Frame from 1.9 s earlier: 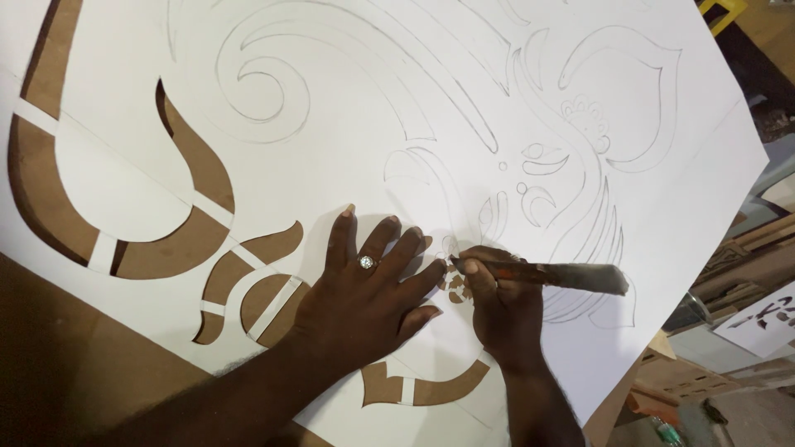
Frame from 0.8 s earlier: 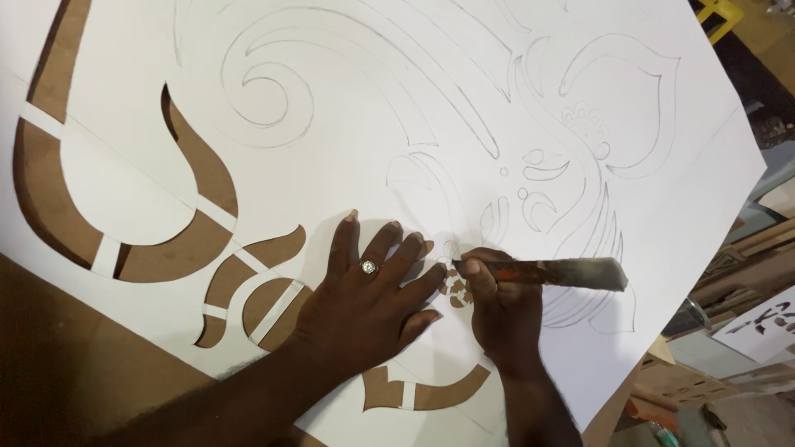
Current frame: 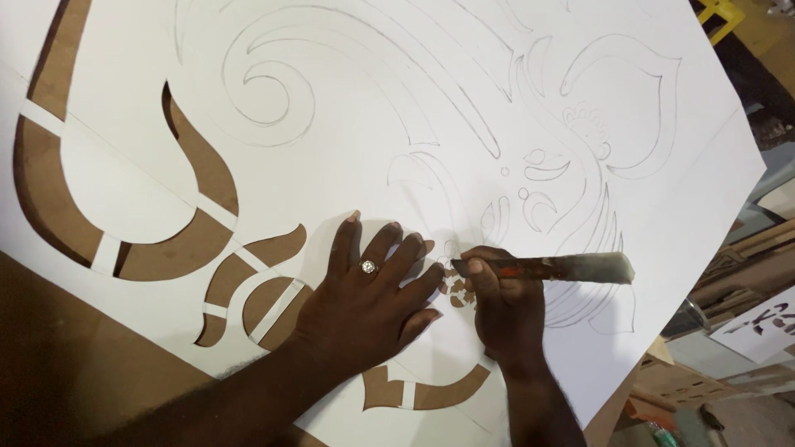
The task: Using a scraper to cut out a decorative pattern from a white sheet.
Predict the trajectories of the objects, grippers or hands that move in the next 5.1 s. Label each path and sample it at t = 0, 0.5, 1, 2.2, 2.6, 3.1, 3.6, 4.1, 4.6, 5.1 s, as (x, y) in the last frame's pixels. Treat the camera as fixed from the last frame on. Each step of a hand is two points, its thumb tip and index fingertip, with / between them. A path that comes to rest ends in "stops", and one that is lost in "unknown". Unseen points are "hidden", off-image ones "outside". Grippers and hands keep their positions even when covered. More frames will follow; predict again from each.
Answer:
long metal scraper blade: (547, 268) (545, 251) (549, 252) (540, 233) (529, 217) (532, 220) (531, 219) (517, 218) (519, 227) (542, 231)
right hand: (474, 258)/(463, 264) (475, 252)/(466, 258) (479, 252)/(468, 260) (471, 239)/(464, 242) (463, 237)/(456, 247) (464, 240)/(457, 247) (463, 242)/(457, 257) (455, 247)/(455, 260) (462, 252)/(459, 259) (472, 244)/(465, 249)

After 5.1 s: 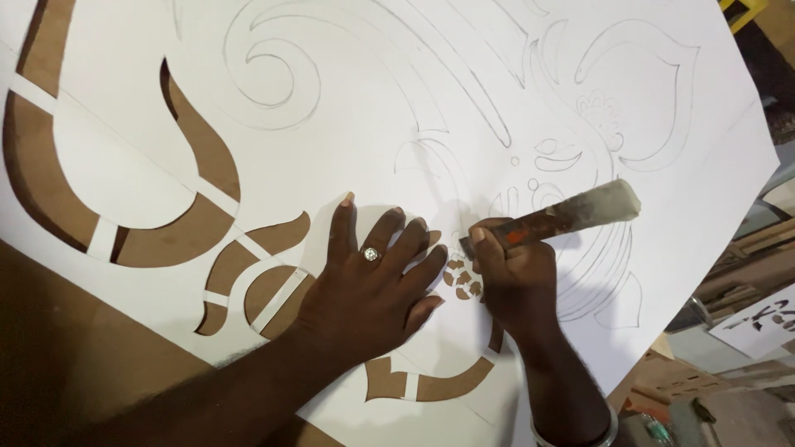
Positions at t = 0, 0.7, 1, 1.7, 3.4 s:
long metal scraper blade: (551, 220) (551, 240) (549, 241) (515, 196) (551, 212)
right hand: (478, 232)/(471, 237) (474, 239)/(465, 241) (469, 241)/(462, 243) (458, 239)/(462, 252) (480, 247)/(480, 252)

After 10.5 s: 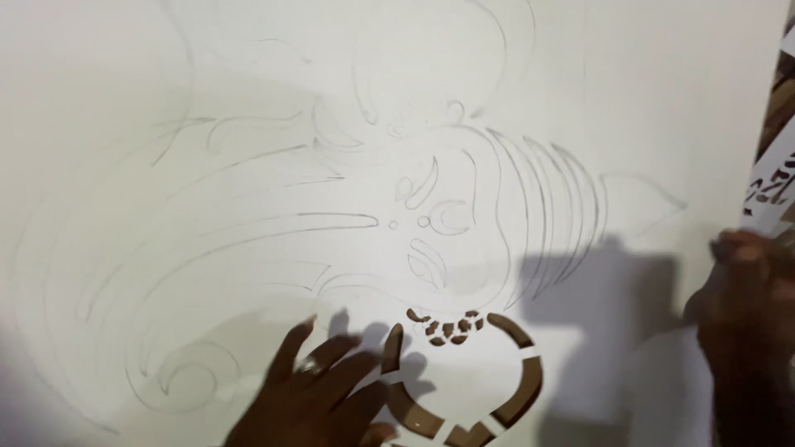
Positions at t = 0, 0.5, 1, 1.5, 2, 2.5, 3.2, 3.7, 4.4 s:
long metal scraper blade: (723, 251) (637, 259) (532, 268) (513, 241) (511, 241) (510, 240) (501, 223) (494, 221) (487, 221)
large white sheet with drawn and cut-out pattern: (298, 255) (299, 260) (284, 238) stops
left hand: (379, 429)/(380, 387) (410, 364)/(408, 311) (422, 337)/(410, 280) (409, 332)/(396, 285) (408, 334)/(396, 284) (408, 332)/(395, 284) (407, 329)/(390, 283) stops
right hand: (755, 259)/(729, 260) (693, 173)/(687, 169) (465, 267)/(457, 262) (445, 255)/(441, 260) (440, 255)/(440, 259) (439, 252)/(437, 258) (433, 246)/(432, 264) (430, 248)/(428, 262) (427, 254)/(428, 269)

